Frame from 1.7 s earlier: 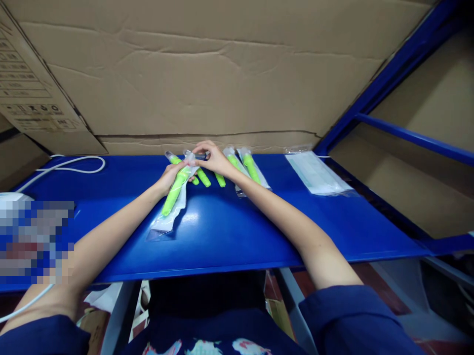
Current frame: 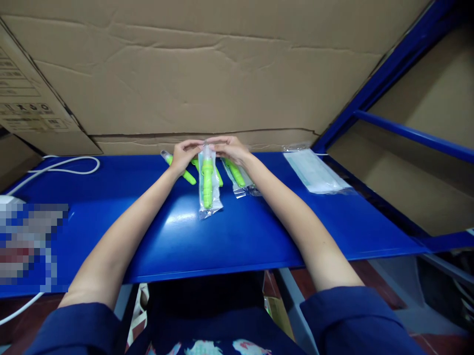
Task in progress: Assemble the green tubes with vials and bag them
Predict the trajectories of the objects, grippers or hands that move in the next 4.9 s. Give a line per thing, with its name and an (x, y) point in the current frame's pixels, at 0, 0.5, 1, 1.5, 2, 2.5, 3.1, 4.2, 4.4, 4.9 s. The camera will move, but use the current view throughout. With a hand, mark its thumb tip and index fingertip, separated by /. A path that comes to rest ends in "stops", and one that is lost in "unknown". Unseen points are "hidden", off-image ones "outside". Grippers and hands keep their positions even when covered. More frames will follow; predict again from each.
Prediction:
green tube with clear vial: (207, 179) (208, 179) (208, 178) (209, 176) (205, 177) (207, 176) (208, 174) (217, 171) stops
clear plastic bag with white insert: (209, 182) (209, 183) (209, 182) (210, 181) (207, 181) (209, 180) (210, 179) (218, 175) stops
green tube with clear vial: (196, 164) (196, 164) (196, 164) (196, 164) (196, 164) (196, 164) (196, 164) (196, 164) (196, 164) (195, 178)
left hand: (204, 148)/(203, 143) (202, 147)/(200, 148) (205, 148)/(195, 142) (208, 139)/(205, 153) (206, 137)/(206, 151) (206, 135)/(204, 150) (204, 134)/(200, 153) (212, 164)/(208, 157) (211, 163)/(209, 157) (207, 163)/(206, 158)
right hand: (208, 147)/(208, 141) (211, 150)/(211, 149) (204, 148)/(212, 149) (206, 142)/(212, 148) (201, 144)/(207, 151) (200, 141)/(211, 152) (201, 146)/(204, 154) (223, 140)/(222, 141) (251, 135)/(249, 136) (293, 167)/(306, 164)

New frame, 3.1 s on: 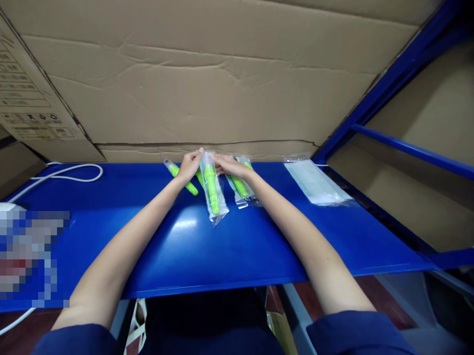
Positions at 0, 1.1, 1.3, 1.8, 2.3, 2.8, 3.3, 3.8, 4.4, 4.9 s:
green tube with clear vial: (221, 188) (221, 188) (221, 188) (221, 188) (202, 183) (201, 179) (201, 179) (201, 179) (204, 180) (223, 140)
clear plastic bag with white insert: (313, 182) (313, 182) (313, 182) (311, 177) (301, 177) (293, 181) (281, 167) (186, 160) (169, 178) (178, 186)
green tube with clear vial: (199, 177) (199, 177) (199, 177) (199, 189) (189, 187) (187, 187) (189, 197) stops
green tube with clear vial: (178, 175) (178, 175) (178, 175) (176, 176) (175, 175) (179, 193) (170, 181) stops
left hand: (207, 145)/(202, 162) (214, 173)/(210, 167) (213, 173)/(211, 166) (209, 173)/(208, 167) (204, 174)/(205, 169) (194, 161)/(195, 158) (189, 152)/(192, 154) (187, 140)/(189, 148) (183, 160)/(182, 164) (191, 164)/(189, 171)
right hand: (205, 156)/(207, 164) (226, 151)/(224, 151) (253, 146)/(250, 148) (294, 178)/(307, 175) (294, 176)/(304, 168) (290, 179)/(299, 173) (280, 154)/(278, 152) (196, 149)/(204, 158) (192, 168)/(201, 168) (222, 123)/(229, 129)

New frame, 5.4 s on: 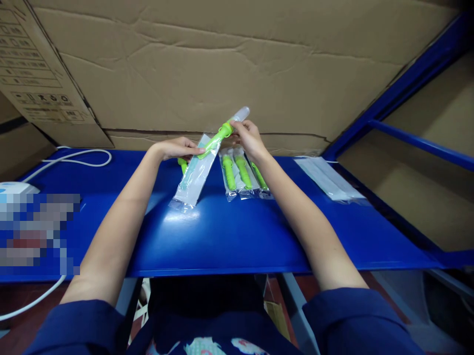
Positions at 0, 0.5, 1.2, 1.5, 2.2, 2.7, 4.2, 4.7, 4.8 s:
green tube with clear vial: (224, 132) (214, 142) (203, 155) (194, 170) (188, 175) (193, 177) (198, 184) stops
clear plastic bag with white insert: (196, 173) (190, 178) (192, 177) (190, 178) (188, 177) (193, 176) (198, 186) stops
left hand: (206, 154)/(203, 161) (205, 165)/(206, 165) (207, 163)/(203, 165) (207, 162)/(200, 165) (203, 162)/(203, 162) (206, 159)/(200, 163) (204, 146)/(204, 147) (207, 150)/(203, 154) (206, 151)/(202, 153)
right hand: (226, 116)/(233, 124) (218, 131)/(223, 122) (211, 142)/(216, 130) (203, 151)/(206, 137) (202, 150)/(202, 141) (201, 149)/(206, 150) (205, 149)/(206, 151) (210, 147)/(203, 153) (212, 148)/(204, 154)

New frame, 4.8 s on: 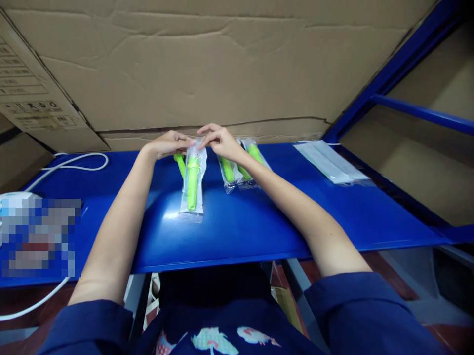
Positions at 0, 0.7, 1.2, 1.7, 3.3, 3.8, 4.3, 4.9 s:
green tube with clear vial: (193, 178) (194, 179) (198, 179) (205, 177) (210, 167) stops
clear plastic bag with white insert: (193, 181) (195, 182) (199, 182) (207, 182) (211, 169) stops
clear plastic bag with white insert: (327, 163) (327, 163) (327, 163) (327, 163) (327, 163) (327, 163) (324, 160) (284, 121)
right hand: (205, 142)/(198, 148) (193, 140)/(199, 148) (196, 143)/(207, 148) (200, 144)/(209, 148) (226, 129)/(227, 129) (327, 144)/(337, 144) (318, 148)/(326, 146) (280, 115)/(286, 85)

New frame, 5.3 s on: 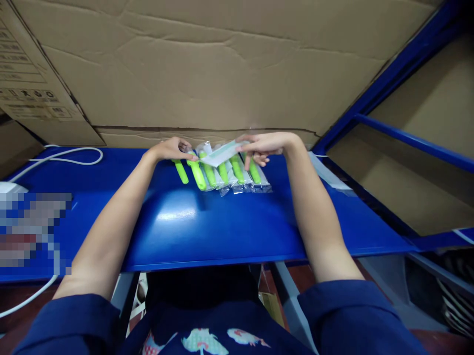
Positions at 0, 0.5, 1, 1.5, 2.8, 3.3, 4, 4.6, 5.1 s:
green tube with clear vial: (196, 169) (186, 146) (232, 161) (248, 144) (249, 135) (247, 133) (227, 140) (207, 156) (189, 164)
clear plastic bag with white insert: (224, 153) (226, 169) (220, 174) (226, 168) (187, 156) (188, 158) (187, 166) (194, 162) (187, 165)
left hand: (196, 160)/(194, 151) (196, 132)/(200, 137) (232, 150)/(224, 119) (224, 178)/(220, 150) (207, 163)/(204, 140) (209, 159)/(211, 145) (211, 163)/(208, 150) (211, 161)/(211, 146) (212, 157)/(210, 142)
right hand: (233, 149)/(231, 147) (229, 159)/(230, 157) (218, 133)/(218, 141) (247, 125)/(250, 128) (260, 113)/(264, 118) (262, 113)/(263, 117) (232, 124)/(236, 131) (225, 142)/(232, 136) (215, 137)/(216, 146)

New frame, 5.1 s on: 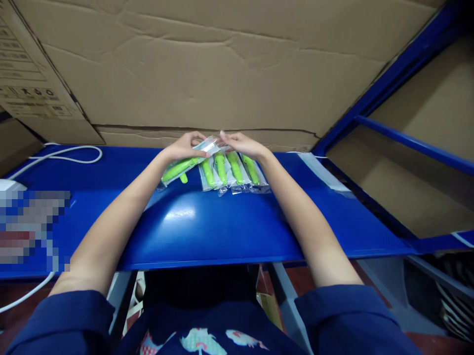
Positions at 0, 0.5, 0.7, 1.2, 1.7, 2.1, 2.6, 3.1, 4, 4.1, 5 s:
green tube with clear vial: (187, 164) (204, 174) (207, 178) (207, 180) (209, 182) (211, 180) (212, 179) (206, 179) stops
clear plastic bag with white insert: (185, 165) (201, 177) (205, 180) (207, 184) (209, 187) (212, 185) (211, 183) (204, 183) (205, 184) (204, 184) (208, 184)
left hand: (210, 157)/(209, 142) (219, 148)/(210, 137) (213, 139)/(209, 141) (207, 145)/(206, 139) (206, 151)/(204, 144) (209, 146)/(206, 153) (212, 138)/(207, 153) (214, 144)/(204, 156) (213, 146)/(200, 158) (213, 147)/(201, 158) (213, 145)/(196, 157)
right hand: (213, 137)/(214, 146) (208, 143)/(217, 140) (209, 148)/(215, 136) (210, 150)/(211, 143) (206, 151)/(212, 148) (211, 150)/(214, 139) (203, 146)/(212, 150) (204, 142)/(213, 153) (205, 143)/(217, 158) stops

